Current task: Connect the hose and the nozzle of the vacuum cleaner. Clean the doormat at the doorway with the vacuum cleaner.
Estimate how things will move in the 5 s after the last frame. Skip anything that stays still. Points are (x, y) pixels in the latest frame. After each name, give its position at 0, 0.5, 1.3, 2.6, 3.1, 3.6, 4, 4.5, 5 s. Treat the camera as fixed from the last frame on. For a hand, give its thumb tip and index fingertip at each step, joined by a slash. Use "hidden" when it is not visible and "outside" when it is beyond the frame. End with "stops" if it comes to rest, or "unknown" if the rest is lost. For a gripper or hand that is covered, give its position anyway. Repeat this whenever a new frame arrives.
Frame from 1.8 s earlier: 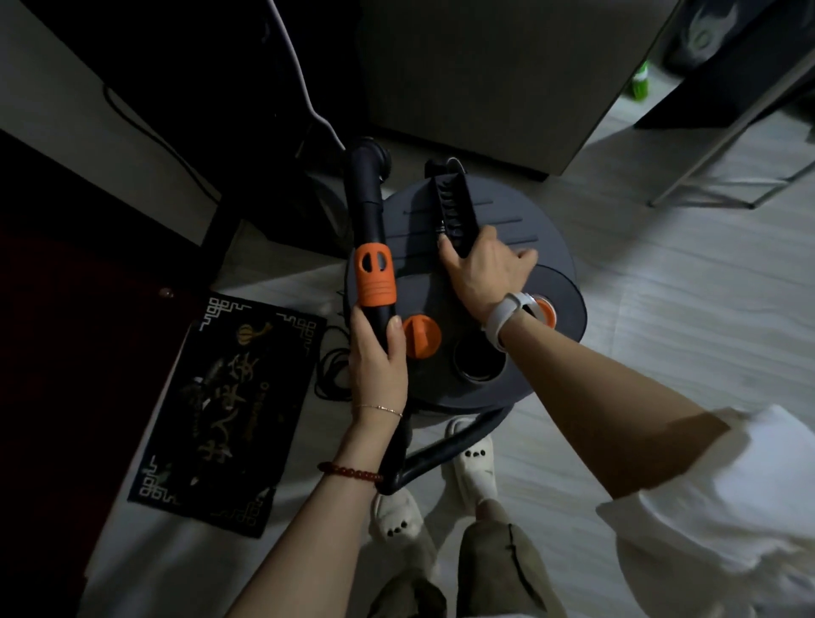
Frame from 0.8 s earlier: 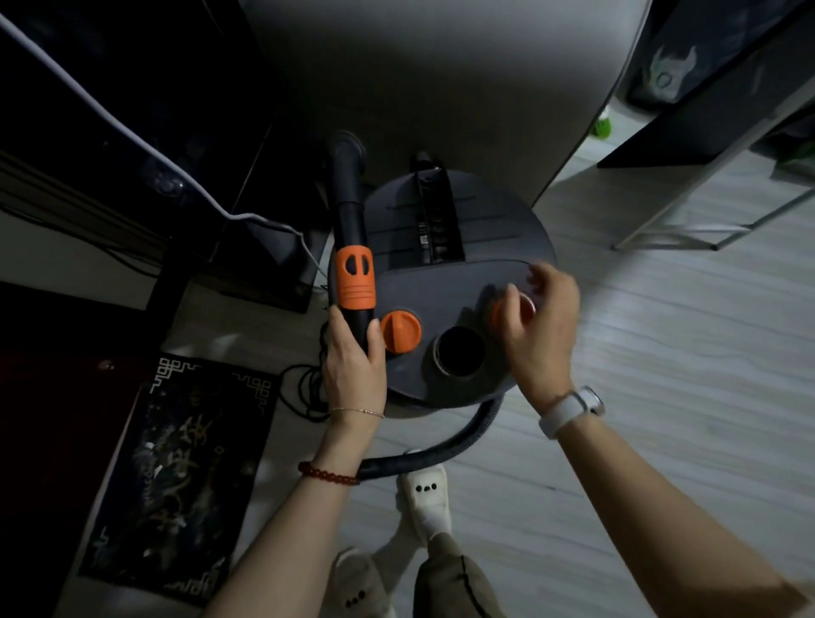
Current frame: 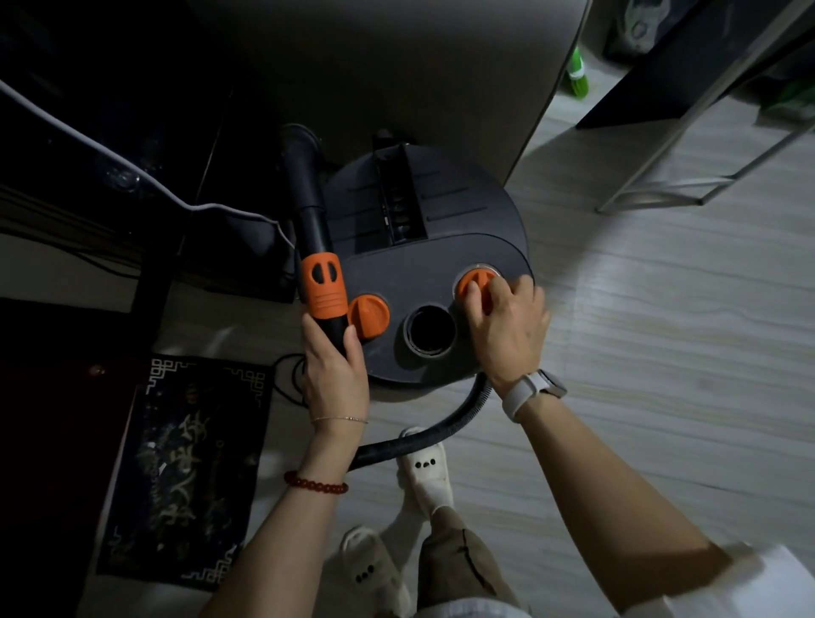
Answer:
black vacuum hose wand with orange collar and nozzle: (323, 285) (274, 333) (244, 368) outside (208, 574) (253, 490) (278, 475) (281, 487) (284, 491)
left hand: (355, 324)/(306, 313) (300, 375)/(255, 362) (272, 407)/(227, 395) outside outside (226, 531)/(205, 515) (240, 529)/(208, 509) (239, 536)/(207, 521) (239, 549)/(212, 539)
right hand: (474, 284)/(490, 296) (362, 325)/(394, 338) (360, 302)/(387, 312) outside (197, 585)/(211, 572) (244, 491)/(253, 497) (267, 483)/(272, 472) (272, 498)/(279, 476) (279, 502)/(286, 481)

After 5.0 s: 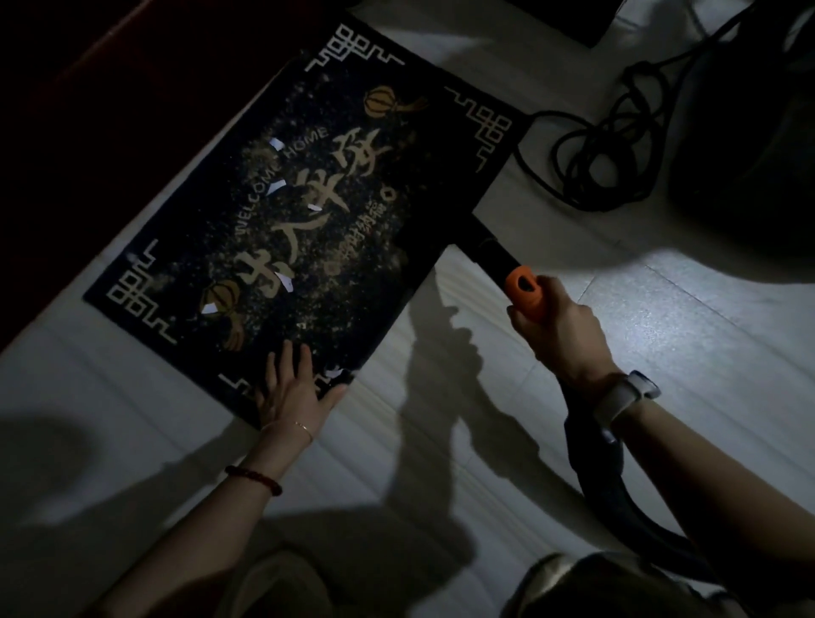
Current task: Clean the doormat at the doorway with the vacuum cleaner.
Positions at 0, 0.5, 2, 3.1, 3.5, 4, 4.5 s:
black vacuum hose wand with orange collar and nozzle: (525, 292) (497, 314) (423, 297) (509, 254) (452, 303) (407, 364) (401, 392)
left hand: (342, 381)/(300, 341) (339, 385)/(302, 341) (328, 391)/(255, 345) (328, 391)/(255, 343) (321, 397)/(255, 341) (324, 429)/(259, 375) (307, 412)/(253, 359)
right hand: (509, 306)/(532, 276) (484, 331)/(497, 300) (415, 316)/(425, 286) (491, 270)/(514, 238) (439, 320)/(453, 280) (385, 375)/(394, 335) (379, 398)/(384, 372)

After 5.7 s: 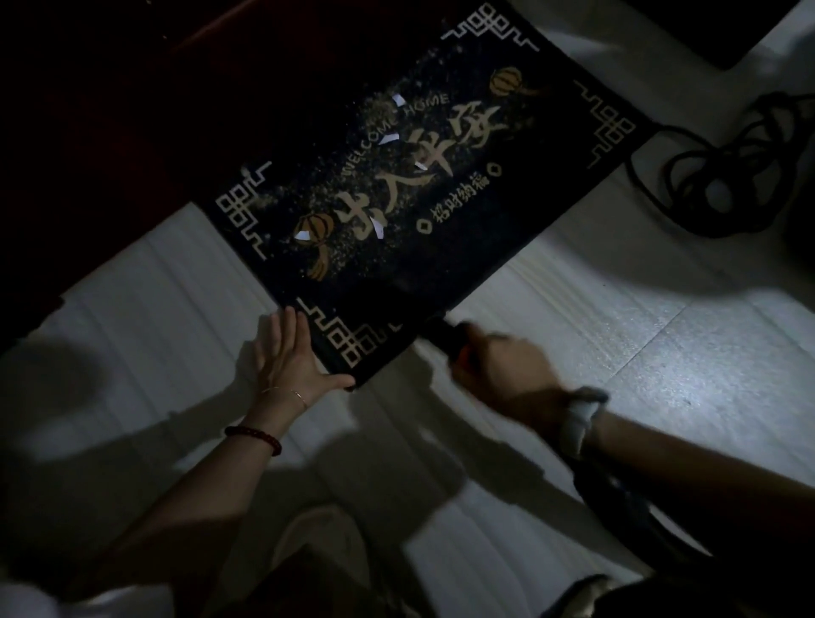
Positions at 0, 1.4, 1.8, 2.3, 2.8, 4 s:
black vacuum hose wand with orange collar and nozzle: (467, 354) (428, 332) (505, 265) (522, 255) (481, 243) (389, 302)
left hand: (354, 376)/(297, 309) (346, 367)/(290, 307) (348, 367)/(289, 305) (350, 368)/(289, 303) (349, 367)/(291, 299) (319, 327)/(264, 272)
right hand: (450, 347)/(456, 331) (405, 335)/(407, 283) (480, 264)/(478, 277) (495, 246)/(499, 242) (455, 239)/(473, 227) (368, 310)/(377, 271)

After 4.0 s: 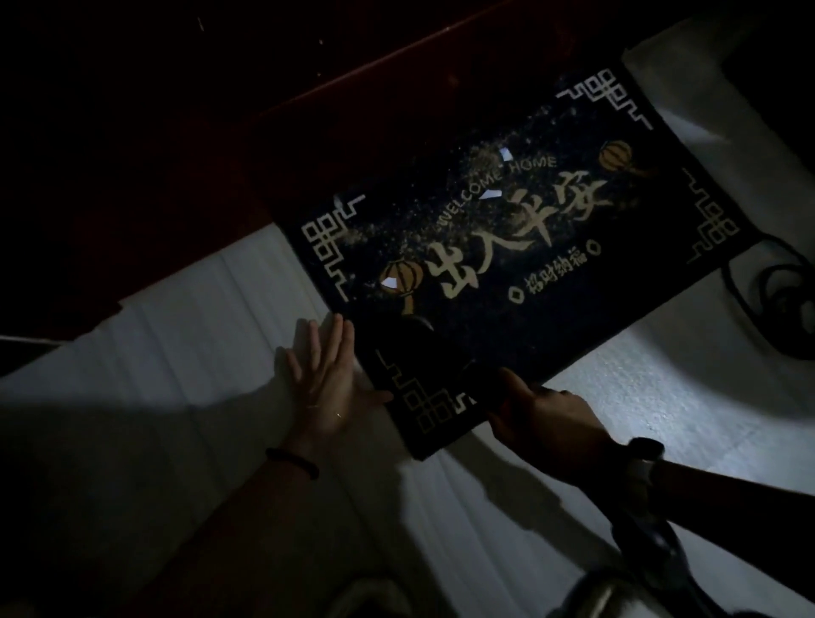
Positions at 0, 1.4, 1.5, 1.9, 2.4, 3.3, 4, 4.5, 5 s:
black vacuum hose wand with orange collar and nozzle: (502, 395) (471, 376) (505, 418) (470, 307) (477, 332) (446, 264) (478, 318) (569, 308) (631, 305)
left hand: (403, 390)/(347, 315) (403, 395)/(336, 316) (396, 385)/(336, 317) (407, 395)/(342, 313) (390, 390)/(342, 313) (394, 393)/(340, 312) (392, 390)/(341, 312) (392, 390)/(340, 314) (454, 359)/(418, 294)
right hand: (482, 402)/(487, 353) (450, 378)/(446, 333) (483, 423)/(474, 370) (447, 306)/(456, 274) (477, 357)/(487, 304) (447, 286)/(465, 243) (482, 343)/(489, 295) (569, 332)/(590, 287) (626, 327)/(652, 287)

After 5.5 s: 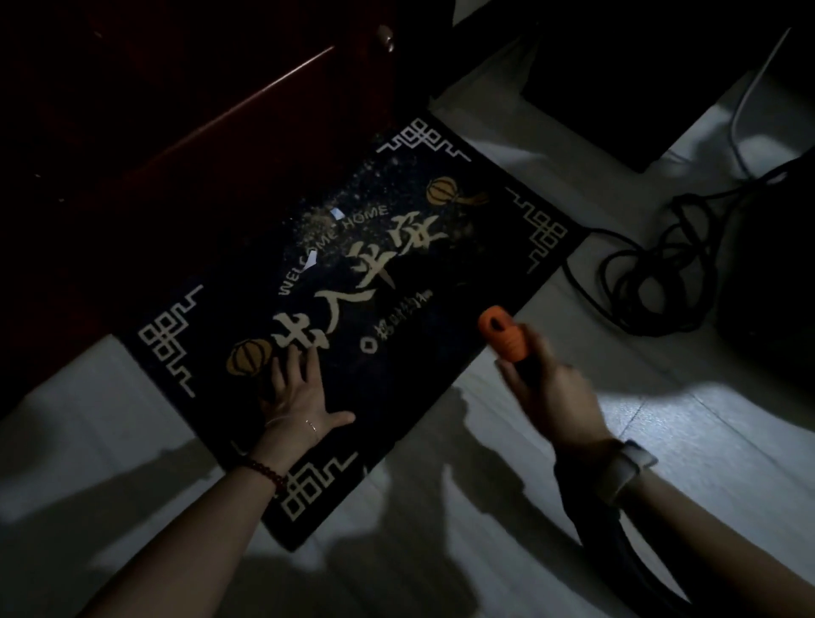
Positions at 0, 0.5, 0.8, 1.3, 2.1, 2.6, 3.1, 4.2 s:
black vacuum hose wand with orange collar and nozzle: (503, 334) (573, 319) (473, 383) (516, 325) (425, 417) (439, 358) (464, 306) (399, 383)
black doormat with gold lettering: (353, 299) (353, 299) (353, 299) (318, 338) (277, 379) (278, 371) stops
left hand: (352, 412)/(310, 341) (390, 417)/(366, 337) (366, 441)/(342, 357) (328, 485)/(307, 401) (291, 531)/(291, 420) (306, 467)/(294, 414) (310, 471)/(292, 386) (309, 470)/(262, 389)
right hand: (497, 358)/(518, 314) (556, 341)/(583, 309) (464, 413)/(486, 357) (499, 352)/(523, 316) (424, 449)/(434, 391) (436, 386)/(452, 338) (459, 330)/(479, 292) (399, 415)/(415, 355)

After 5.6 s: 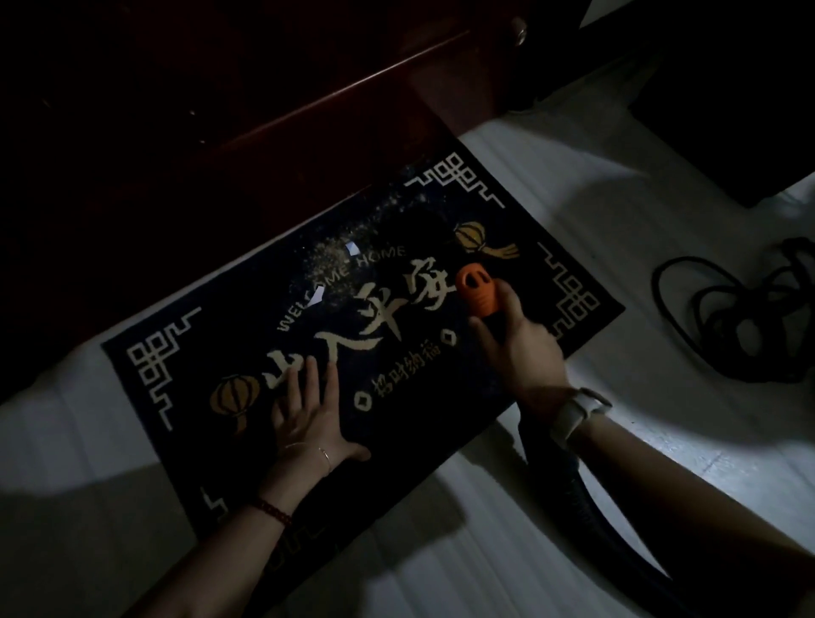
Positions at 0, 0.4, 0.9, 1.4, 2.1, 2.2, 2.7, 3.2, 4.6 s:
black vacuum hose wand with orange collar and nozzle: (478, 291) (482, 254) (503, 239) (509, 203) (416, 249) (452, 222) (423, 254) (433, 246) (445, 283)
right hand: (474, 316)/(495, 275) (476, 280)/(497, 260) (494, 264)/(516, 237) (510, 263)/(534, 250) (437, 308)/(454, 278) (468, 280)/(489, 256) (445, 314)/(464, 280) (447, 309)/(465, 279) (468, 348)/(484, 307)

